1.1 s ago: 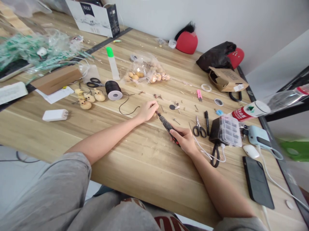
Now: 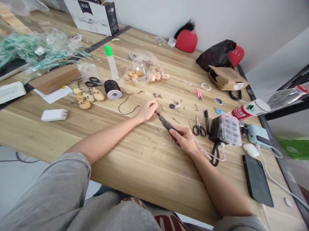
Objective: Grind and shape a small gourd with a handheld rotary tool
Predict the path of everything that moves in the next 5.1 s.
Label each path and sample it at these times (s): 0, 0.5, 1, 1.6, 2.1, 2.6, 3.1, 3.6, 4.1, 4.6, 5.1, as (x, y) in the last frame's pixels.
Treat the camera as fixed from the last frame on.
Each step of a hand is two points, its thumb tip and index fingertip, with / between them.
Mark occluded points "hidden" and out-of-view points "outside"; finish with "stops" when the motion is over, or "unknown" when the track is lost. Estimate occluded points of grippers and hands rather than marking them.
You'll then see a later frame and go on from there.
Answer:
black rotary tool: (168, 126) (170, 126) (170, 125) (169, 127) (169, 128) (169, 128) (169, 128) (173, 127) (173, 127) (173, 127) (176, 132)
left hand: (157, 105)/(155, 110) (157, 103)/(156, 109) (159, 104)/(155, 109) (157, 107)/(155, 110) (159, 107)/(156, 111) (159, 107)/(155, 112) (162, 105)/(155, 112) (157, 103)/(159, 104) (157, 109)/(157, 112) (157, 108)/(157, 111) (170, 117)/(166, 122)
right hand: (170, 130)/(165, 126) (171, 128)/(166, 125) (171, 128)/(167, 124) (170, 130)/(165, 126) (170, 130)/(165, 127) (170, 130)/(165, 127) (170, 130)/(165, 127) (173, 126)/(168, 124) (174, 126)/(169, 121) stops

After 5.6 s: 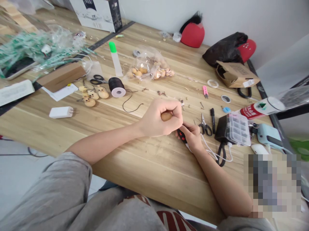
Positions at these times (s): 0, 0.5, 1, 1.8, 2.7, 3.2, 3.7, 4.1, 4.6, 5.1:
black rotary tool: (181, 135) (179, 127) (178, 124) (178, 120) (177, 120) (180, 123) (183, 132) stops
small tan gourd: (167, 116) (164, 107) (159, 107) (163, 106) (165, 108) (171, 113) (174, 119) (172, 118) (170, 118) (173, 122)
left hand: (177, 120)/(173, 127) (171, 107)/(171, 112) (161, 102)/(162, 105) (168, 108)/(167, 112) (171, 110)/(171, 112) (180, 113)/(180, 119) (189, 118)/(187, 127) (195, 119)/(186, 132) (193, 117)/(167, 126) (199, 121)/(198, 129)
right hand: (177, 124)/(173, 122) (177, 125)/(172, 119) (179, 124)/(171, 120) (178, 127)/(175, 113) (178, 130)/(168, 122) stops

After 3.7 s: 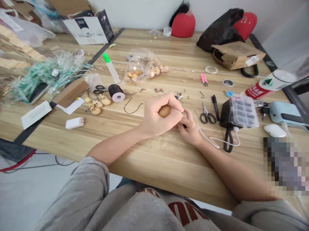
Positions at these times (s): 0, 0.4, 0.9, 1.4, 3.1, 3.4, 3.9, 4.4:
black rotary tool: (183, 124) (184, 124) (183, 122) (184, 124) (180, 119) (178, 117) (177, 116) (176, 116)
small tan gourd: (165, 111) (162, 111) (160, 111) (163, 114) hidden (160, 103) (154, 101) (158, 104)
left hand: (178, 108)/(177, 117) (183, 107)/(177, 121) (181, 106)/(158, 118) (185, 108)/(187, 117) (169, 113)/(169, 115) (164, 103)/(161, 108) (160, 100)/(158, 103) (158, 98)/(159, 103)
right hand: (179, 123)/(169, 119) (178, 123)/(169, 119) (178, 122)/(169, 118) (178, 123)/(169, 118) (177, 121)/(171, 116) (177, 120)/(173, 113) unknown

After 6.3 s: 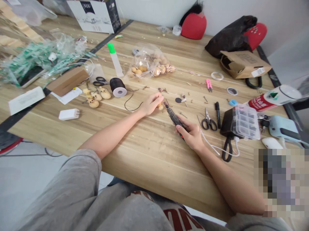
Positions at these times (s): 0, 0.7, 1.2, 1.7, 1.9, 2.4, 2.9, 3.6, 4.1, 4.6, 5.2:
right hand: (176, 126)/(174, 116) (176, 126)/(172, 121) stops

